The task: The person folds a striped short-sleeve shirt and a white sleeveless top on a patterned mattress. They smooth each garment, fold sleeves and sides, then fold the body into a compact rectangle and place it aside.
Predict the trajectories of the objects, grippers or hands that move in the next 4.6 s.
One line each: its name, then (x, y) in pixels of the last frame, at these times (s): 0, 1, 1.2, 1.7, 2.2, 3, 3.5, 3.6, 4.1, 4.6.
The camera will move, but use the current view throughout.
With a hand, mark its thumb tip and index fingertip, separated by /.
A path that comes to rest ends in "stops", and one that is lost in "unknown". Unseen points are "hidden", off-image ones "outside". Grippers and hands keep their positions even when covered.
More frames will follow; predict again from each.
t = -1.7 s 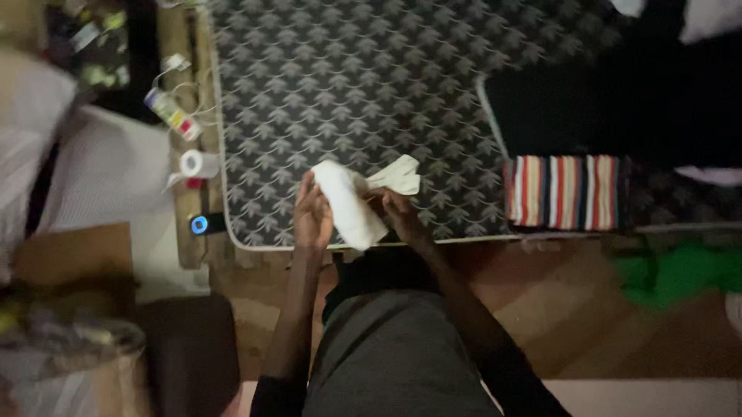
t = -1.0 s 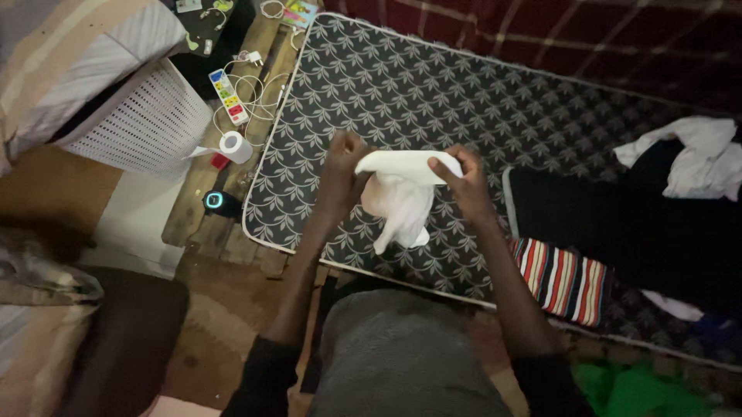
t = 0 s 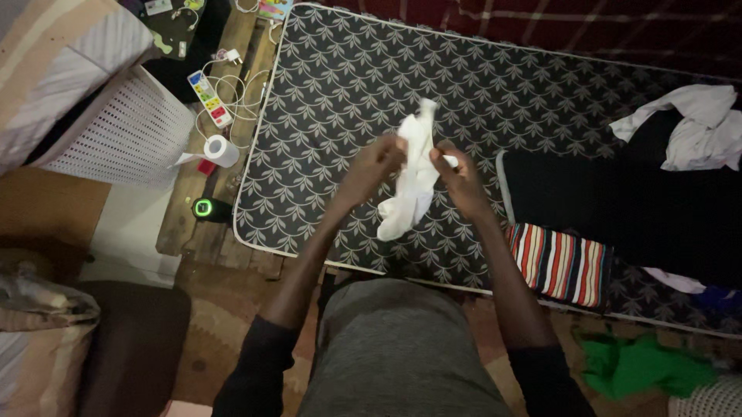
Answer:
white sleeveless top: (413, 171) (391, 140) (394, 110) (387, 130) (384, 220) (417, 160) (409, 221) (399, 218) (396, 166) (406, 120)
left hand: (398, 142)/(397, 140) (295, 48)/(305, 42) (235, 9)/outside (258, 88)/(252, 79) (312, 264)/(305, 255) (264, 137)/(234, 134) (270, 228)/(279, 213) (272, 222)/(282, 210) (265, 125)/(247, 117) (233, 99)/(171, 51)
right hand: (430, 153)/(424, 155) (475, 168)/(498, 136) (527, 123)/(544, 111) (547, 169)/(568, 158) (495, 262)/(492, 253) (636, 148)/(628, 138) (618, 235)/(612, 233) (629, 223)/(621, 220) (564, 172)/(594, 135) (631, 128)/(628, 115)

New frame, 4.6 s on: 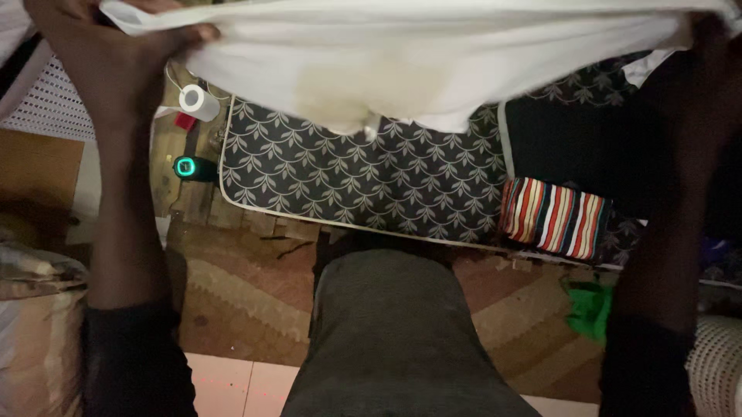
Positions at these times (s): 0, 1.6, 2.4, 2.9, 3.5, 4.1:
white sleeveless top: (400, 64) outside (372, 113) (374, 131) (383, 122) (383, 128)
right hand: (668, 60)/(666, 44) outside (448, 203)/(444, 201) (442, 224)/(447, 224) (452, 113)/(453, 119) (452, 87)/(460, 89)

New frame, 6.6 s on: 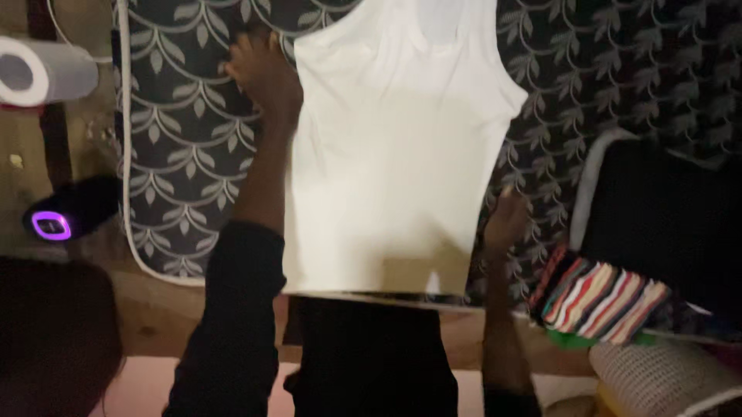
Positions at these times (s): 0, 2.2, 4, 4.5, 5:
white sleeveless top: (392, 145) (386, 190) (361, 175) (369, 165) (346, 175)
left hand: (276, 42)/(263, 41) (406, 125)/(386, 116) (410, 317)/(400, 300) (397, 297)/(394, 293) (333, 291)/(320, 285)
right hand: (513, 196)/(506, 189) (333, 286)/(346, 281) (439, 125)/(442, 128) (464, 77)/(467, 82) (420, 117)/(428, 117)

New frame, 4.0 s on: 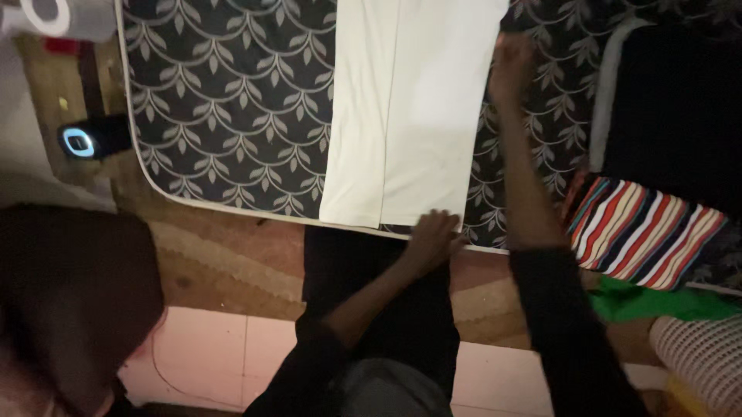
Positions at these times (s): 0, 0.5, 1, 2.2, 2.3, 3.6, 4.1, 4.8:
white sleeveless top: (408, 98) (415, 85) (393, 91) (398, 138) (400, 143) (384, 178) (384, 98) (381, 130)
left hand: (460, 240)/(449, 223) (447, 214)/(443, 212) (381, 205)/(369, 201) (353, 273)/(346, 256) (349, 285)/(346, 267) (340, 148)/(341, 121) (332, 167)/(321, 157) (337, 199)/(333, 198)
right hand: (490, 26)/(493, 32) outside (470, 10)/(478, 14) (426, 271)/(440, 248) (421, 287)/(433, 260) (480, 150)/(491, 119) (421, 172)/(429, 164) (409, 201)/(414, 196)

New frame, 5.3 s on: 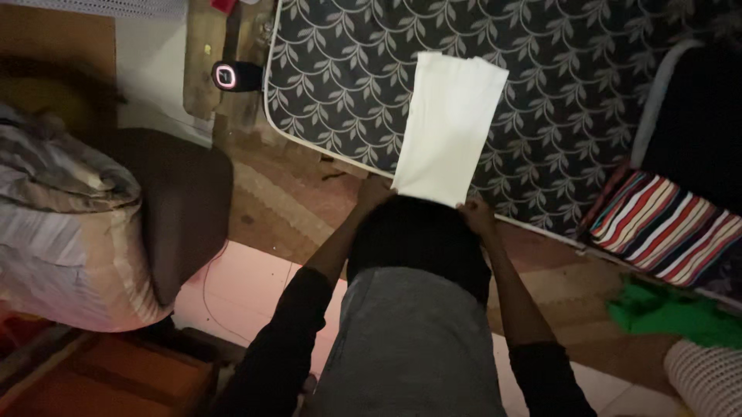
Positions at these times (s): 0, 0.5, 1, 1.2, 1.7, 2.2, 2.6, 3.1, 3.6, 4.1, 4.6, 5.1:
white sleeveless top: (448, 127) (447, 101) (440, 106) (439, 105) (439, 111) (437, 110) (439, 99) (437, 126) (438, 124) (444, 105) (438, 82) (435, 79)
left hand: (395, 191)/(391, 189) (419, 42)/(411, 34) (418, 43)/(412, 41) (416, 38)/(409, 36) (416, 50)/(410, 47) (415, 61)/(405, 47) (438, 114)/(425, 84) (409, 197)/(406, 174) (400, 187)/(410, 176) (408, 148)/(412, 135) (411, 51)/(405, 44) (434, 87)/(428, 55)
right hand: (453, 200)/(463, 204) (500, 73)/(503, 73) (487, 59)/(489, 59) (484, 57)/(488, 58) (475, 65)/(480, 59) (476, 61)/(490, 49) (438, 116)/(459, 89) (451, 186)/(465, 185) (453, 199)/(452, 180) (479, 161)/(486, 154) (481, 57)/(483, 56) (438, 87)/(456, 63)

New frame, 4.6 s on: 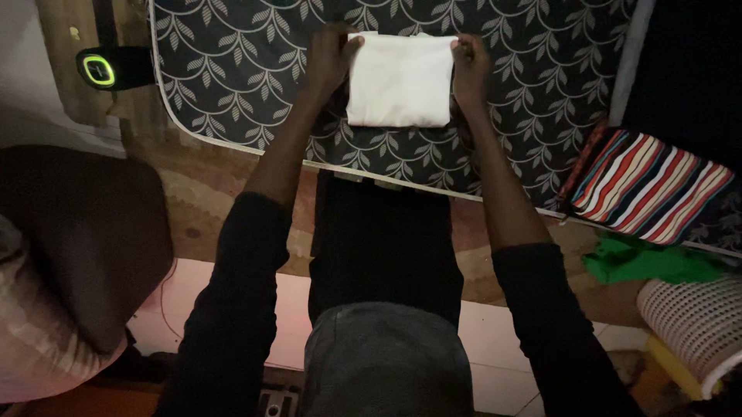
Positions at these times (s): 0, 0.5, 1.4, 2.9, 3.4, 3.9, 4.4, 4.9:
white sleeveless top: (400, 81) (395, 78) (413, 100) (674, 219) (679, 205) stops
left hand: (361, 40)/(352, 29) (395, 87)/(384, 46) (395, 79)/(381, 74) (658, 202)/(649, 179) (654, 226)/(697, 210) outside/(723, 159) outside outside
right hand: (454, 44)/(456, 41) (400, 85)/(422, 52) (437, 94)/(449, 93) (736, 243)/outside (720, 211)/outside (721, 202)/outside outside (716, 189)/outside

